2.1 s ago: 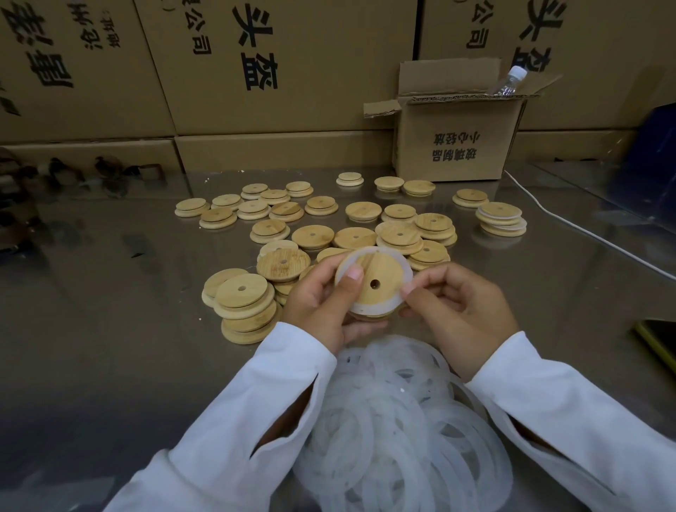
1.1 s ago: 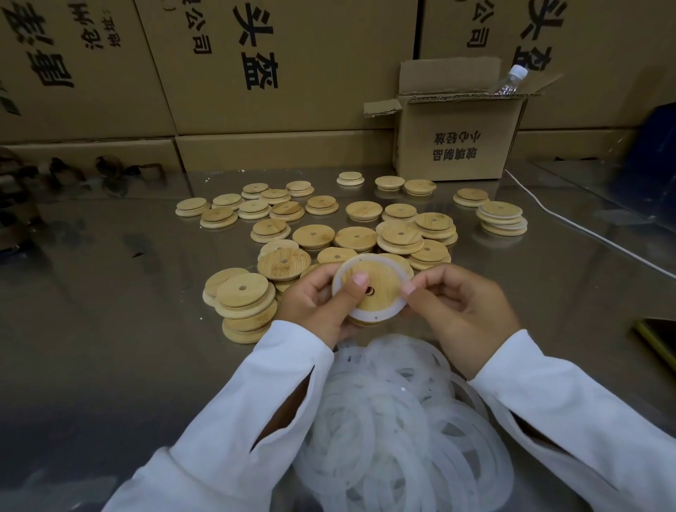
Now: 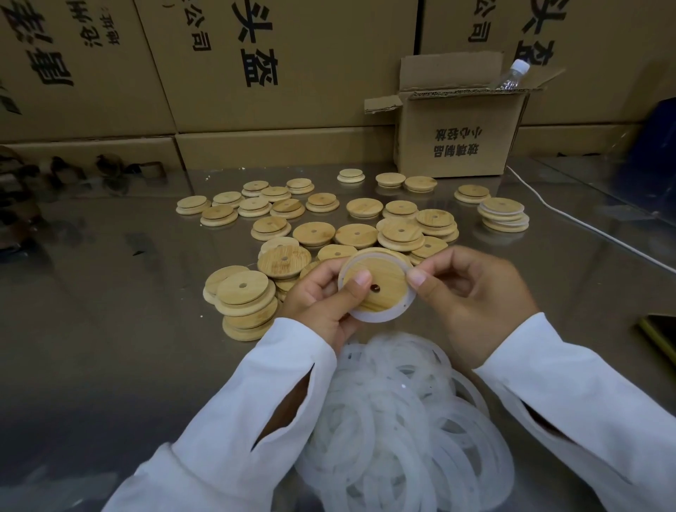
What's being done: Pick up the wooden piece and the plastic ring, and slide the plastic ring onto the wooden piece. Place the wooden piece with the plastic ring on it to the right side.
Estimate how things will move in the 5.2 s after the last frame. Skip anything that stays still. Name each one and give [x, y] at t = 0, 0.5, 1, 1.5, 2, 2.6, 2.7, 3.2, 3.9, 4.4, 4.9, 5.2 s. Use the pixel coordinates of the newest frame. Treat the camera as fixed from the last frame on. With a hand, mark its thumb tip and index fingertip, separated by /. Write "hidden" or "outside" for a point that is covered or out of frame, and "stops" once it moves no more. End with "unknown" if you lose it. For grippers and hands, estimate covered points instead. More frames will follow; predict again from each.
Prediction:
round wooden lid with hole: [376, 286] [377, 295] [369, 287] [366, 287] [355, 284] [364, 296] [361, 296] [361, 292] [518, 200] [506, 197] stops
translucent white plastic ring: [376, 285] [377, 295] [369, 287] [366, 287] [355, 284] [364, 297] [361, 296] [362, 293] [518, 202] [514, 202] stops
round wooden lid with hole: [400, 232] [400, 232] [400, 232] [400, 232] [400, 232] [400, 232] [400, 232] [400, 232] [400, 232] [400, 232] [398, 231] [370, 242]
left hand: [366, 281]/[373, 267] [379, 290]/[379, 269] [364, 276]/[370, 262] [364, 274]/[368, 258] [357, 268]/[356, 260] [363, 276]/[364, 273] [362, 275]/[364, 271] [358, 275]/[367, 265] [374, 286]/[377, 269] [393, 281]/[393, 281] [376, 283]/[385, 274] [369, 260]/[360, 243]
right hand: [403, 270]/[410, 277] [403, 278]/[408, 286] [399, 283]/[406, 291] [389, 288]/[394, 291] [385, 293]/[387, 303] [390, 299]/[393, 314] [388, 303]/[390, 318] [396, 278]/[397, 284] [522, 199]/[514, 208] [508, 186]/[516, 204] [379, 240]/[401, 216] [353, 269]/[364, 210]

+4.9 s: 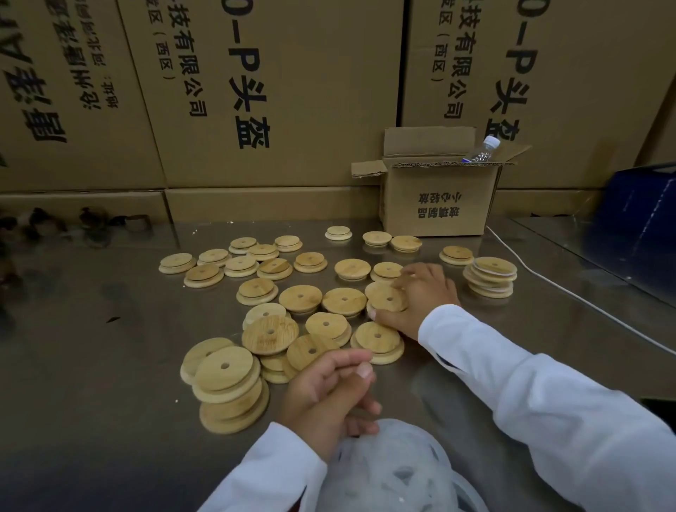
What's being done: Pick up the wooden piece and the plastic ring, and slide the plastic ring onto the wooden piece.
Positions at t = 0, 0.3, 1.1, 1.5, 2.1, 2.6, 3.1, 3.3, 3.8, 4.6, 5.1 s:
round wooden lid with hole: [388, 300] [362, 330] [350, 366] [361, 371] [390, 394] [386, 385] [385, 381] [381, 374] [371, 369] [362, 375] [363, 377]
translucent white plastic ring: hidden hidden hidden [386, 406] [390, 387] [384, 378] [385, 373] [383, 367] [371, 362] [363, 371] [362, 373]
left hand: [368, 369]/[377, 359] [361, 350]/[351, 324] [338, 347]/[339, 336] [346, 350]/[362, 343] [387, 385]/[398, 359] [381, 380]/[388, 354] [377, 371]/[388, 348] [371, 366]/[384, 342] [362, 354]/[373, 343] [362, 364]/[367, 340] [368, 364]/[367, 345]
right hand: [369, 309]/[390, 282] [344, 356]/[355, 291] [385, 444]/[392, 441] [401, 393]/[400, 385] [398, 354]/[403, 354] [405, 350]/[407, 355] [409, 351]/[408, 355] [406, 350]/[408, 355] [393, 372]/[398, 356] [393, 369]/[396, 385] [392, 373]/[398, 379]

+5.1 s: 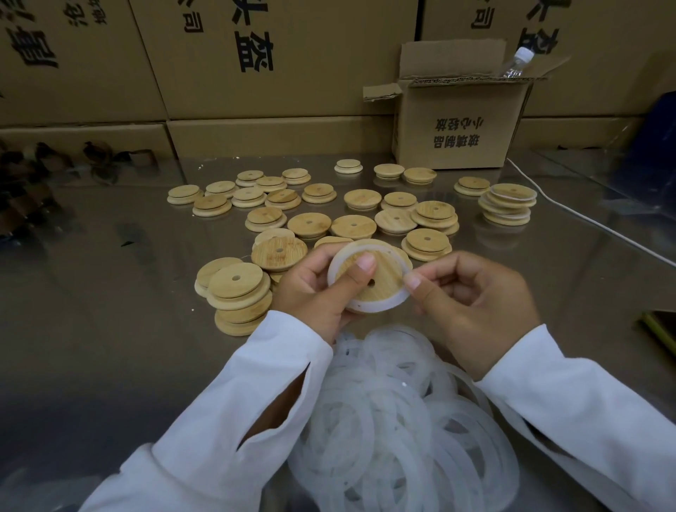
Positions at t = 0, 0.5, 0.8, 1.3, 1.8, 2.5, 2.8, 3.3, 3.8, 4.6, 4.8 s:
round wooden lid with hole: [371, 277] [387, 274] [391, 280] [382, 292] [377, 277] [381, 289] [387, 291] [382, 281] stops
translucent white plastic ring: [370, 276] [387, 274] [391, 282] [382, 295] [378, 280] [381, 290] [389, 292] [385, 283] [384, 282] stops
left hand: [376, 264]/[376, 251] [381, 272]/[382, 252] [380, 282]/[380, 263] [389, 281]/[392, 267] [380, 261]/[379, 251] [381, 277]/[377, 269] [386, 284]/[377, 274] [382, 275]/[374, 264] [378, 278]/[370, 264] [362, 272]/[366, 248] [364, 275]/[366, 253]
right hand: [400, 277]/[405, 281] [411, 267]/[422, 275] [414, 266]/[423, 271] [407, 274]/[412, 279] [405, 262]/[411, 269] [407, 278]/[416, 279] [413, 275]/[420, 285] [415, 270]/[420, 284] [405, 282]/[411, 286] [411, 277]/[413, 290] [411, 278]/[413, 290]

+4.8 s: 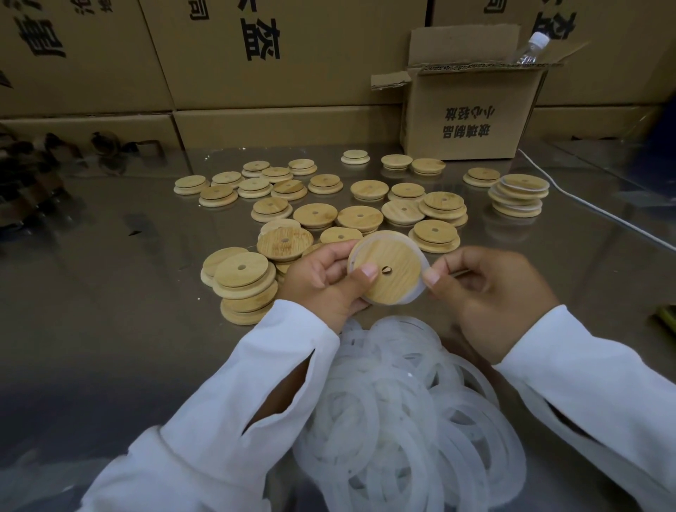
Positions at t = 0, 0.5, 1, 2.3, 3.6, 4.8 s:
right hand: [418, 269]/[421, 280] [413, 273]/[419, 290] [415, 270]/[422, 283] [419, 270]/[416, 277] [414, 269]/[420, 267] [404, 280]/[430, 261]

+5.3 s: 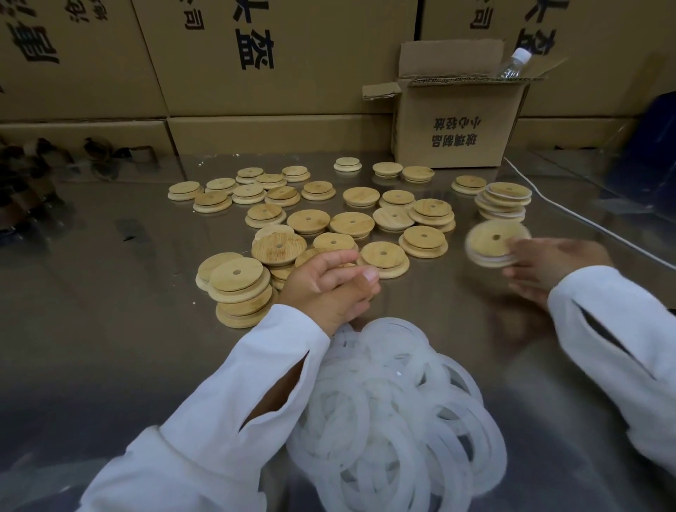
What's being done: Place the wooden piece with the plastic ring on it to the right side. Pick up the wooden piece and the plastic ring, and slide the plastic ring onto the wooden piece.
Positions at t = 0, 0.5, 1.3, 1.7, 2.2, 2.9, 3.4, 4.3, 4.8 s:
round wooden lid with hole: [496, 242] [510, 223] stops
translucent white plastic ring: [496, 244] [509, 225] stops
round wooden lid with hole: [424, 241] [424, 241] [428, 224] [373, 273] [356, 270] [353, 268] [388, 290] stops
left hand: [374, 267]/[364, 248] [370, 264]/[368, 249] [358, 262]/[368, 253] [365, 252]/[371, 251] [344, 247]/[350, 247] [340, 246]/[348, 246] [386, 271]/[392, 266] [374, 269]/[393, 255] [371, 265]/[385, 256]
right hand: [501, 237]/[501, 242] [510, 231]/[516, 241] [410, 236]/[438, 206] [362, 316]/[374, 243] [384, 318]/[380, 317] [397, 271]/[403, 268] [404, 261]/[406, 255] [403, 263]/[404, 268] [414, 257]/[409, 262]

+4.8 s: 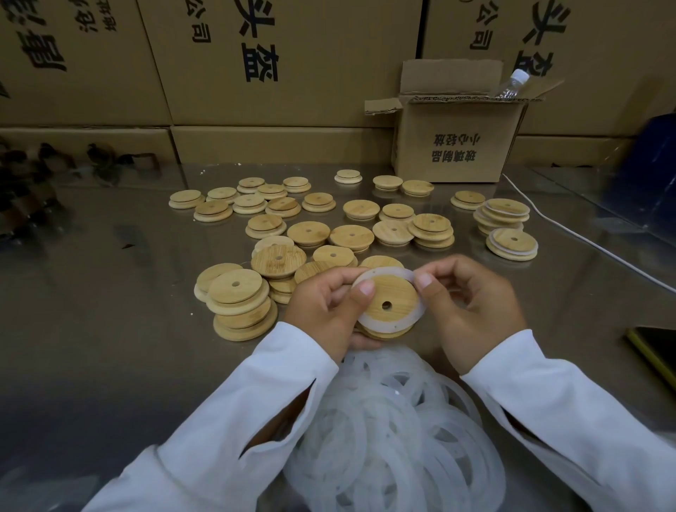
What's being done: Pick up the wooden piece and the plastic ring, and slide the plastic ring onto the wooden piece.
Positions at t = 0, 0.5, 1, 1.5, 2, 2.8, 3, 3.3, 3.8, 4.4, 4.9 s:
round wooden lid with hole: [387, 304] [386, 300] [389, 291] [380, 316] [380, 300] [377, 296] [377, 306] [374, 304] [373, 304] [369, 312] [370, 303]
translucent white plastic ring: [388, 300] [388, 297] [388, 287] [380, 314] [381, 302] [379, 297] [378, 307] [375, 306] [374, 305] [372, 314] [373, 306]
left hand: [371, 281]/[385, 273] [367, 276]/[382, 269] [372, 276]/[377, 266] [382, 297]/[386, 292] [380, 286]/[383, 277] [377, 284]/[374, 277] [381, 291]/[381, 281] [381, 288]/[383, 276] [387, 288]/[383, 279] [382, 297]/[384, 285] [377, 294]/[381, 280]
right hand: [414, 274]/[409, 280] [411, 275]/[406, 278] [411, 277]/[415, 282] [392, 295]/[402, 294] [405, 281]/[412, 287] [401, 283]/[408, 292] [399, 288]/[404, 294] [397, 291]/[403, 297] [396, 293]/[403, 298] [395, 300]/[398, 309] [400, 292]/[402, 302]

